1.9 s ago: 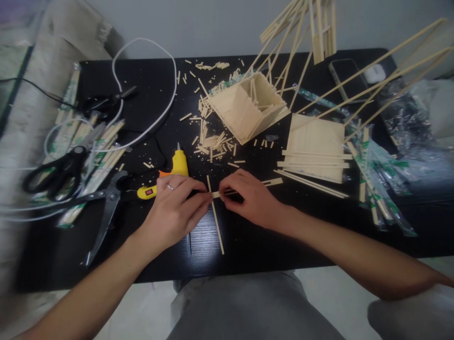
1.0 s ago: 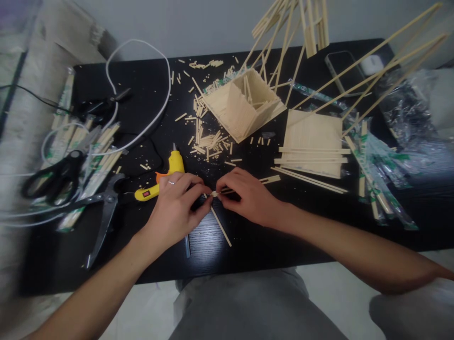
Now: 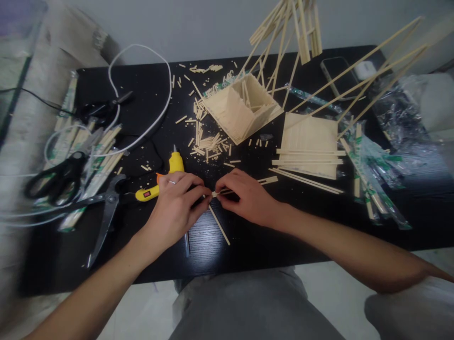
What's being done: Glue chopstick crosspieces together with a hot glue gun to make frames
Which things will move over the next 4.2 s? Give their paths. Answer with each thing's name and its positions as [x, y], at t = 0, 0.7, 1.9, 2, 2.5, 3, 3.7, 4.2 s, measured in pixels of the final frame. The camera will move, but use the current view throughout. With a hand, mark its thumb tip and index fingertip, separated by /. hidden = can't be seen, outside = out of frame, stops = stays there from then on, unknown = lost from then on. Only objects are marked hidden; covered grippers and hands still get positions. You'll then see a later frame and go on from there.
right hand: [219, 194]/[217, 196] [219, 195]/[217, 195] [222, 194]/[219, 194] [220, 194]/[219, 193] [227, 181]/[232, 184] [241, 164]/[244, 173] [229, 176]/[235, 175] [226, 180]/[237, 179]

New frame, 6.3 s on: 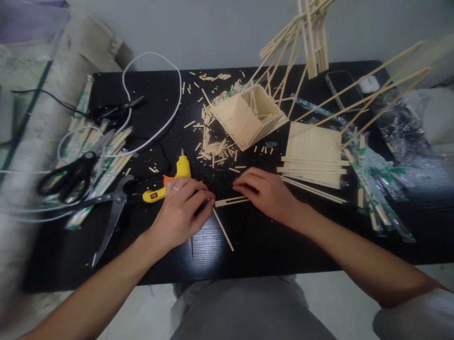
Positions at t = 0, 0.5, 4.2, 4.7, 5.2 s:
right hand: [234, 186]/[233, 188] [240, 178]/[238, 183] [254, 201]/[252, 194] [246, 205]/[244, 199] [243, 203]/[243, 203]

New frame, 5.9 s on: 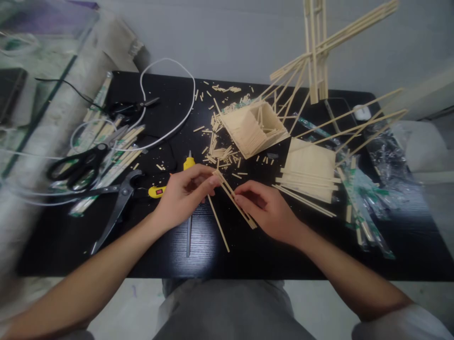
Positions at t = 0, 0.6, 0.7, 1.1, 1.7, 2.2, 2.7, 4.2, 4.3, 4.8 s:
yellow hot glue gun: [186, 171] [186, 171] [186, 171] [186, 171] [182, 182] [185, 142] [193, 164] [207, 188] stops
narrow slotted chopstick frame: [236, 200] [234, 212] [234, 212] [238, 215] [244, 210] [248, 207] [255, 198] [253, 188] stops
left hand: [222, 178]/[220, 180] [229, 184]/[223, 186] [228, 185]/[223, 189] [211, 178]/[214, 168] [176, 193]/[176, 178] [196, 156]/[197, 153] [201, 171]/[204, 176] [212, 192]/[211, 194] [211, 192]/[210, 194] [212, 192]/[207, 194]
right hand: [233, 199]/[232, 199] [227, 212]/[224, 212] [227, 213]/[224, 214] [228, 208]/[227, 208] [235, 198]/[234, 186] [239, 192]/[236, 181] [242, 186]/[242, 180] stops

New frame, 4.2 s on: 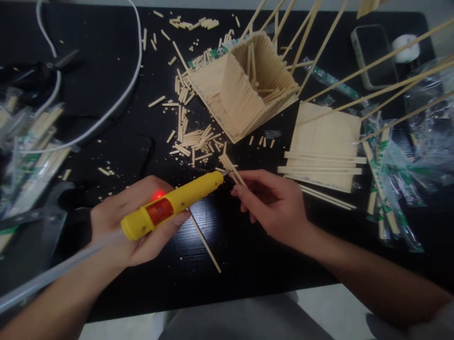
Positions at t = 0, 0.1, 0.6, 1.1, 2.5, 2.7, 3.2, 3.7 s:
yellow hot glue gun: [170, 205] [170, 205] [171, 204] [171, 201] [163, 195] [160, 193] [143, 191] [172, 219]
narrow slotted chopstick frame: [245, 190] [245, 190] [245, 190] [245, 191] [247, 196] [246, 196] [247, 197] [253, 198]
left hand: [180, 207]/[179, 212] [180, 208]/[178, 212] [181, 207]/[174, 212] [182, 204]/[174, 213] [177, 199]/[165, 213] [175, 197]/[165, 210] [158, 198]/[165, 195] [180, 217]/[185, 205]

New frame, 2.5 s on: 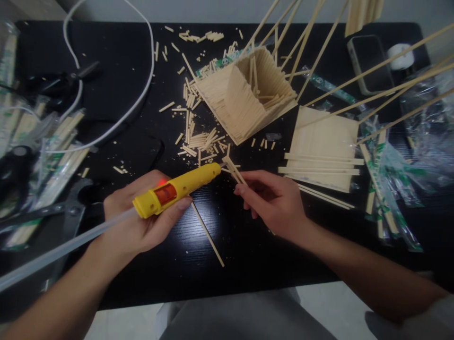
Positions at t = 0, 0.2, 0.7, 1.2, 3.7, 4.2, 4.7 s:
yellow hot glue gun: [175, 190] [173, 188] [158, 185] [182, 211] [174, 205] [181, 211] [179, 212]
narrow slotted chopstick frame: [249, 194] [249, 193] [250, 194] [255, 195] [259, 201] [256, 198] [255, 198]
left hand: [186, 195]/[174, 207] [185, 192]/[175, 205] [169, 193]/[175, 191] [188, 211]/[193, 201] [187, 208]/[188, 197] [189, 211]/[189, 202] [186, 211]/[189, 207]
right hand: [236, 188]/[231, 183] [236, 188]/[231, 183] [235, 187]/[232, 185] [238, 181]/[234, 183] [241, 185]/[236, 191] stops

